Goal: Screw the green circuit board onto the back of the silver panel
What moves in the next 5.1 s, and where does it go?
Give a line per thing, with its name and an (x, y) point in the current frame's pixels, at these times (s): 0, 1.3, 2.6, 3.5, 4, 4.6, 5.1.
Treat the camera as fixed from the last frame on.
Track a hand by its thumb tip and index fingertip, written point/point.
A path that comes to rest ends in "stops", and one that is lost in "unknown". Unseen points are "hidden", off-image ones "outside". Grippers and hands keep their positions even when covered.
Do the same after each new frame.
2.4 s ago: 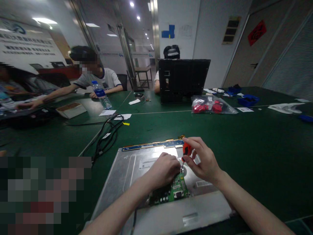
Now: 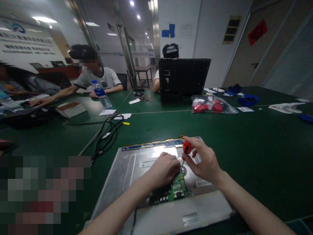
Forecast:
right hand: (186, 154)/(184, 139) (188, 151)/(185, 140) (186, 152)/(187, 141) (187, 154)/(187, 143) (188, 152)/(191, 141) (189, 153)/(187, 143) (185, 153)/(187, 144)

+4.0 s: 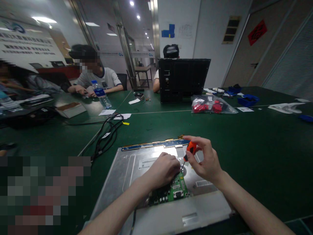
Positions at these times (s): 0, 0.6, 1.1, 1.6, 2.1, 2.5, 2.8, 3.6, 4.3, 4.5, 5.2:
right hand: (188, 152)/(190, 141) (189, 153)/(186, 143) (185, 153)/(187, 144) (187, 154)/(186, 144) (187, 152)/(186, 144) (189, 153)/(187, 144) (184, 156)/(189, 148) (189, 153)/(189, 145) (187, 152)/(189, 143) stops

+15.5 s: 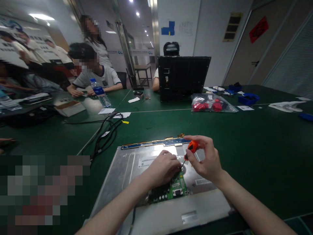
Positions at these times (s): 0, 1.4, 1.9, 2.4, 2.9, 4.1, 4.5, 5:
right hand: (188, 151)/(191, 140) (189, 149)/(184, 138) (189, 149)/(189, 138) (185, 152)/(188, 141) (186, 150)/(186, 140) (188, 152)/(189, 141) (189, 153)/(186, 140) (188, 153)/(190, 140)

